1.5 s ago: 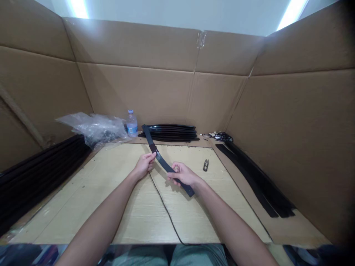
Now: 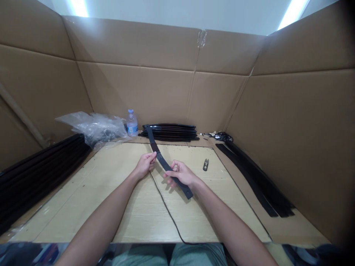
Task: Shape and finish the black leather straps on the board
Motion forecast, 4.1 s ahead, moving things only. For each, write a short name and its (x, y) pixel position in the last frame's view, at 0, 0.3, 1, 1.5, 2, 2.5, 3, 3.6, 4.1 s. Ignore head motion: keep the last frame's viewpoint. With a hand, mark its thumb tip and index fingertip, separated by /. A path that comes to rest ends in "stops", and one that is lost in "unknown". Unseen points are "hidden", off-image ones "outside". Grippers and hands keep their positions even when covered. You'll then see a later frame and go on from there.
left hand: (156, 154)/(159, 154) (155, 155)/(158, 154) (156, 156)/(158, 154) (159, 155)/(161, 158) (160, 155)/(156, 163) (160, 157)/(163, 161) (160, 157)/(162, 157) (161, 156)/(156, 164) (162, 158)/(157, 165)
right hand: (166, 173)/(171, 170) (169, 165)/(167, 166) (166, 167)/(165, 168) (168, 164)/(168, 167) (166, 168)/(169, 165) (166, 170)/(167, 170) (168, 166)/(167, 166) (167, 164)/(165, 167) (165, 171)/(166, 170)

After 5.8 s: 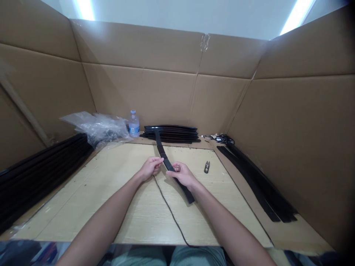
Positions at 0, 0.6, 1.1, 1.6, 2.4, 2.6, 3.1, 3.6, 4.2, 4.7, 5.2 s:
left hand: (163, 160)/(166, 159) (163, 159)/(165, 160) (163, 159)/(164, 163) (164, 159)/(161, 166) stops
right hand: (167, 171)/(170, 170) (170, 165)/(167, 166) (169, 165)/(167, 166) (169, 166)/(168, 167) (170, 165)/(168, 165) (170, 166)/(168, 166) (171, 162)/(168, 164) (168, 169)/(169, 169) (169, 165)/(168, 167) (171, 162)/(170, 164) (169, 167)/(170, 168)

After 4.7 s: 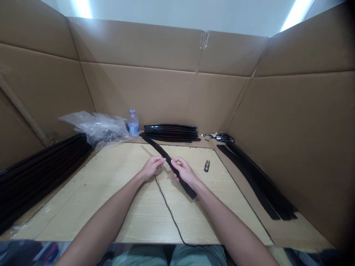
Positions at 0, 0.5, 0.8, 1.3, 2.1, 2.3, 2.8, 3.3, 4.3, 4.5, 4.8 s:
left hand: (165, 159)/(160, 165) (166, 160)/(161, 165) (166, 160)/(161, 165) (166, 159)/(161, 165) (166, 160)/(162, 166) (167, 161)/(164, 166) (169, 161)/(167, 165) (167, 163)/(168, 160) (168, 163)/(167, 163) stops
right hand: (171, 161)/(170, 163) (169, 166)/(170, 167) (168, 165)/(171, 165) (168, 166)/(168, 167) (169, 165)/(168, 166) (169, 165)/(170, 167) (172, 160)/(170, 165) (170, 163)/(173, 167) (166, 167)/(172, 169) (170, 163)/(175, 166) (171, 162)/(170, 164)

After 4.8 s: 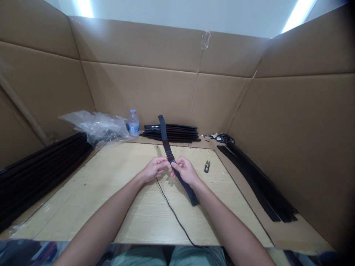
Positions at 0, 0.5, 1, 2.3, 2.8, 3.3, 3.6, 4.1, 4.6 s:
thin dark brown cord: (174, 212) (176, 212) (178, 213) (180, 212) (179, 212) (180, 213) (181, 213) (179, 213) (182, 213)
right hand: (171, 162)/(170, 165) (173, 160)/(171, 165) (173, 161)/(173, 166) (173, 162)/(172, 170) (173, 159)/(171, 165) (173, 158)/(171, 165) (173, 159)/(172, 165) (174, 158)/(173, 168) (175, 155)/(174, 160)

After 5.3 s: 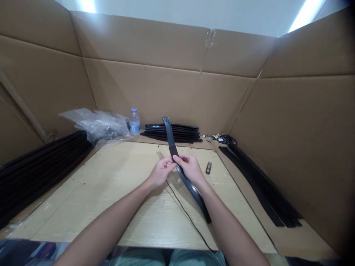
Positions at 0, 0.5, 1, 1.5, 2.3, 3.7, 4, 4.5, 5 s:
curved black strap: (179, 167) (178, 166) (174, 161) (174, 164) (175, 166) (172, 159) stops
thin dark brown cord: (189, 216) (188, 216) (178, 215) (178, 215) (181, 217) (169, 181) (168, 178) stops
left hand: (178, 164)/(173, 168) (176, 163)/(173, 166) (172, 160)/(168, 161) (172, 162)/(171, 160) (173, 164)/(173, 166) (174, 157)/(173, 163) (173, 159)/(172, 164) (173, 159)/(172, 165) (173, 157)/(175, 163)
right hand: (176, 157)/(174, 162) (177, 157)/(175, 162) (176, 160)/(173, 169) (174, 164)/(172, 168) (177, 159)/(172, 171) (164, 143)/(172, 136) (174, 135)/(177, 137) (170, 140)/(177, 135) (171, 138)/(169, 138)

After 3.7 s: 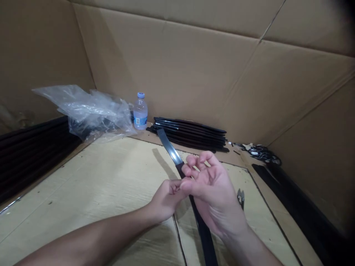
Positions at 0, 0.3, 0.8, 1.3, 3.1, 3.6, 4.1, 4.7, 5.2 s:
curved black strap: (188, 188) (190, 188) (190, 189) (190, 189) (193, 192) (193, 193) (193, 188) (196, 197) (197, 204)
thin dark brown cord: (180, 240) (179, 229) (179, 232) (179, 230) (185, 235) (188, 245) (184, 240) (185, 246) (188, 249)
left hand: (193, 188)/(190, 197) (190, 187)/(187, 196) (190, 188)/(187, 197) (191, 188)/(192, 196) (192, 189)/(185, 200) (192, 190)/(186, 200) (190, 186)/(183, 194) (193, 192)/(188, 202) (194, 197)/(194, 205)
right hand: (185, 184)/(204, 164) (202, 156)/(208, 160) (199, 172)/(211, 159) (201, 168)/(197, 169) unknown

